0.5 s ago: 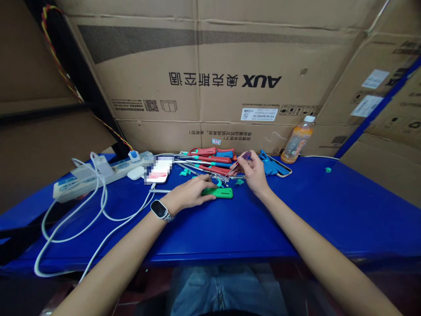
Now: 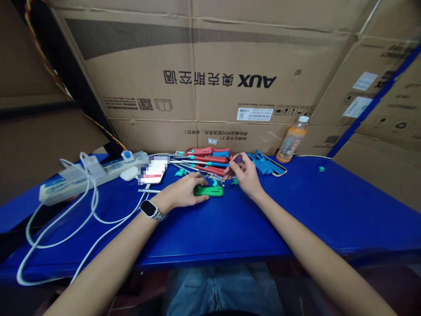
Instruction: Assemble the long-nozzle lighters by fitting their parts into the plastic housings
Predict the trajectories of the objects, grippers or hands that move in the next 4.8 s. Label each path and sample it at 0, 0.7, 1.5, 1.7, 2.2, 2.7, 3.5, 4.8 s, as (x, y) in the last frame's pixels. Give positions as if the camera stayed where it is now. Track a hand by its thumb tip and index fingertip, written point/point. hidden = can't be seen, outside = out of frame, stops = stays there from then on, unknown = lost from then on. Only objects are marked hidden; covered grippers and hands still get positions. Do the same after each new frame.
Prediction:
small purple-and-red screwdriver: (232, 167) (230, 169) (219, 169) (217, 166) stops
left hand: (209, 197)/(209, 187) (213, 195)/(212, 188) (213, 193)/(212, 187) (215, 161)/(213, 160) (221, 161)/(227, 161) (223, 161)/(226, 160) (224, 159)/(220, 154) (226, 163)/(223, 162)
right hand: (228, 160)/(234, 163) (228, 163)/(232, 165) (212, 171)/(219, 174) (210, 170)/(217, 172) (214, 171)/(212, 174) (213, 170)/(213, 166) (212, 169)/(214, 169) (211, 170)/(224, 171)

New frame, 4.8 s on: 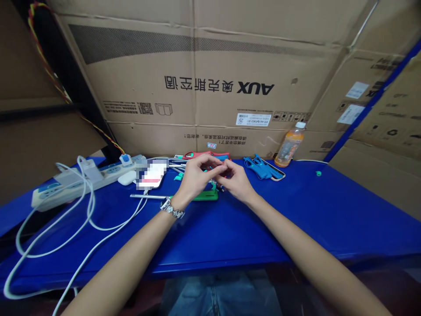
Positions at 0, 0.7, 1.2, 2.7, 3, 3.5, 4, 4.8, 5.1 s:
green long-nozzle lighter: (199, 196) (200, 193) (200, 194) (197, 196) (197, 196) (197, 196) (189, 196) (213, 184) (217, 188)
small purple-and-red screwdriver: (216, 173) (219, 171) (219, 176) (236, 201) hidden hidden hidden hidden hidden
small green nozzle collar: hidden hidden hidden (180, 178) (176, 177) (184, 175) (177, 174) (171, 162) (181, 162)
left hand: (226, 167)/(224, 166) (213, 198)/(212, 191) (214, 199)/(214, 193) (191, 178)/(194, 179) (171, 178)/(175, 178) (188, 179)/(190, 175) (180, 176)/(176, 173) (172, 157)/(172, 162) (184, 161)/(182, 161)
right hand: (211, 174)/(224, 175) (210, 174)/(221, 172) (219, 166)/(210, 163) (217, 183)/(220, 183) (192, 185)/(193, 182) (185, 176)/(190, 181) (183, 202)/(183, 195) (206, 182)/(197, 173) (211, 186)/(203, 177)

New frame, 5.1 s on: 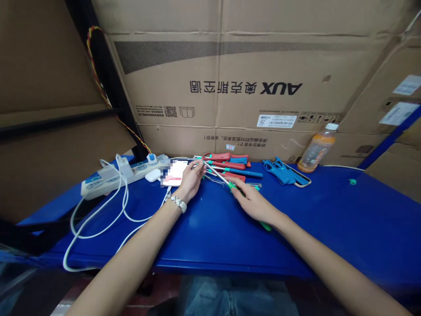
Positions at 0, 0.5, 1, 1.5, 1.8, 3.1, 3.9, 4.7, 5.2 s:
green long-nozzle lighter: (237, 190) (237, 192) (235, 194) (233, 191) (236, 189) (228, 186) (225, 185) (218, 194) (221, 199)
small green nozzle collar: (201, 162) (205, 166) (209, 167) (225, 176) (228, 177) (219, 176) (215, 175) hidden hidden
left hand: (204, 162)/(202, 162) (204, 161)/(207, 161) (207, 161)/(207, 163) (226, 170)/(231, 170) (229, 176)/(229, 176) (220, 170)/(221, 172) (213, 163)/(204, 160) (214, 201)/(215, 190) (227, 206)/(228, 196)
right hand: (232, 188)/(223, 178) (231, 191)/(222, 181) (229, 192)/(220, 181) (227, 183)/(228, 180) (227, 182)/(234, 181) (224, 191)/(224, 184) (221, 194)/(225, 180) (231, 204)/(230, 191) (250, 192)/(251, 191)

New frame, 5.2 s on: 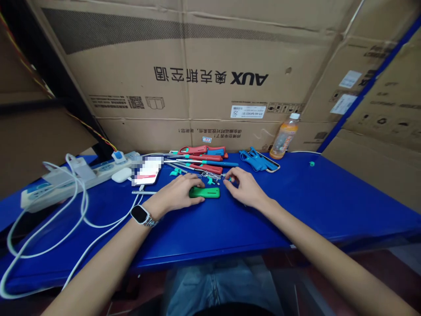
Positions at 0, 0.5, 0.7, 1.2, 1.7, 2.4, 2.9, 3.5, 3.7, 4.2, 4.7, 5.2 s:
green long-nozzle lighter: (197, 192) (201, 192) (201, 193) (201, 193) (200, 193) (201, 193) (200, 193) (200, 191) (203, 182) (205, 146) (204, 146) (210, 145)
small purple-and-red screwdriver: (230, 186) (232, 190) (232, 190) (220, 172) (220, 172) (220, 175) (225, 167) (233, 196) (232, 196) stops
left hand: (203, 198)/(204, 189) (216, 197)/(213, 191) (213, 197)/(213, 192) (214, 198)/(213, 192) (214, 198)/(212, 192) (214, 198)/(213, 193) (212, 200)/(212, 191) (202, 195)/(204, 187) (207, 187)/(212, 178) (193, 148)/(201, 144) (192, 148)/(199, 147) (204, 148)/(209, 146)
right hand: (225, 183)/(226, 182) (230, 186)/(234, 188) (225, 185)/(232, 186) (216, 171)/(221, 169) (216, 175)/(215, 169) (216, 174)/(214, 174) (218, 164)/(226, 167) (219, 181)/(226, 183) (211, 191)/(207, 181) (215, 151)/(213, 147) (216, 150)/(213, 142) (224, 152)/(222, 146)

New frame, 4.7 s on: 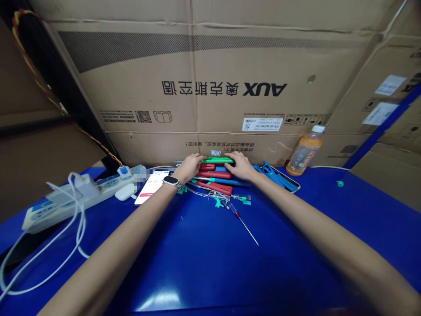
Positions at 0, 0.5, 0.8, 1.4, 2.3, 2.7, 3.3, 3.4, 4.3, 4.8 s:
blue lighter housing half: hidden hidden (264, 172) (258, 173) (208, 208) (218, 222) hidden hidden (201, 190) (228, 181)
blue lighter housing half: hidden hidden (270, 179) (269, 180) (263, 208) (263, 208) (257, 207) (256, 205) (202, 224) (210, 210)
left hand: (200, 162)/(207, 160) (213, 164)/(219, 162) (250, 176)/(254, 176) (256, 180)/(261, 174) (209, 219)/(210, 200) (219, 230)/(218, 213) (259, 225)/(254, 206) (254, 219)/(252, 202) (190, 198)/(189, 188) (201, 221)/(202, 210)
right hand: (226, 164)/(223, 155) (235, 169)/(233, 161) (267, 182)/(268, 176) (269, 184)/(269, 176) (219, 206)/(217, 211) (254, 205)/(238, 202) (267, 215)/(259, 205) (266, 214)/(257, 202) (210, 233)/(204, 220) (228, 187)/(227, 179)

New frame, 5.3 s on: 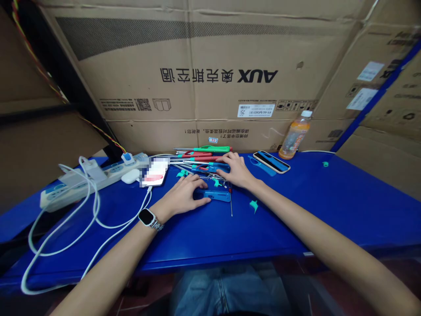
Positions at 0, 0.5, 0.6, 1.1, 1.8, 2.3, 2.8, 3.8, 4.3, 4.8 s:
lighter valve and wire assembly: (214, 179) (214, 179) (214, 179) (214, 179) (211, 178) (210, 178) (204, 179) (205, 173) (198, 175) (205, 174)
left hand: (210, 199)/(207, 191) (220, 192)/(217, 188) (216, 187)/(214, 184) (190, 178)/(193, 178) (201, 175)/(200, 178) (197, 173)/(200, 174) (190, 177)/(192, 177) (198, 166)/(198, 171) (196, 162)/(196, 169) (196, 173)/(192, 183)
right hand: (217, 170)/(216, 162) (235, 181)/(236, 185) (232, 175)/(232, 180) (221, 172)/(221, 172) (220, 180)/(220, 179) (222, 177)/(222, 179) (217, 180)/(216, 178) (211, 180)/(210, 178) (201, 187)/(201, 183) (214, 181)/(217, 176)

